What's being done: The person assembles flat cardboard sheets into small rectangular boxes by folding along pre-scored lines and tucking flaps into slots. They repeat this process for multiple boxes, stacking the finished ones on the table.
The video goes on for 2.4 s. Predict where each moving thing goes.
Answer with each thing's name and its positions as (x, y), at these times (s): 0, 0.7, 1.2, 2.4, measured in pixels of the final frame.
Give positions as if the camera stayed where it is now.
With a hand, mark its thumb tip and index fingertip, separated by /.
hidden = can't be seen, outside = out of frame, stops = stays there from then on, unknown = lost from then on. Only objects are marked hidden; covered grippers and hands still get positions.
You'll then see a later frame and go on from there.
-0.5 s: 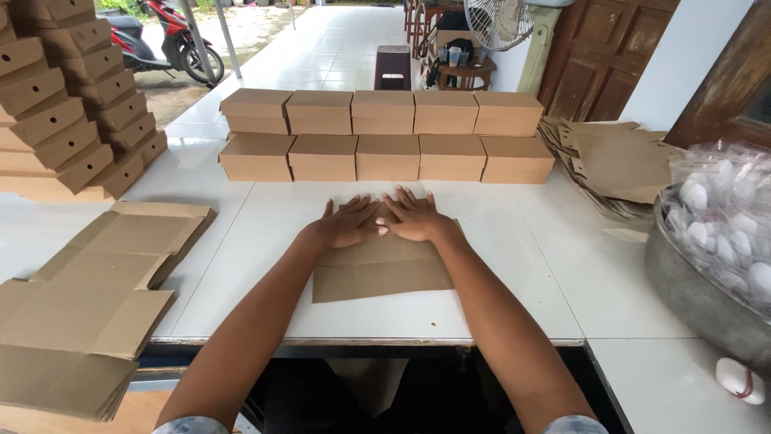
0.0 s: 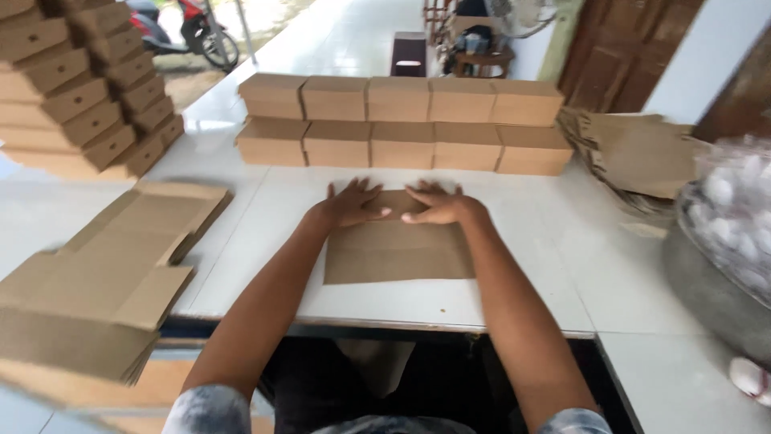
left hand: (392, 211)/(382, 186) (398, 220)/(390, 191) (398, 222)/(395, 196) (359, 182)/(367, 166)
right hand: (399, 216)/(406, 186) (403, 218)/(408, 187) (399, 225)/(407, 190) (417, 182)/(429, 144)

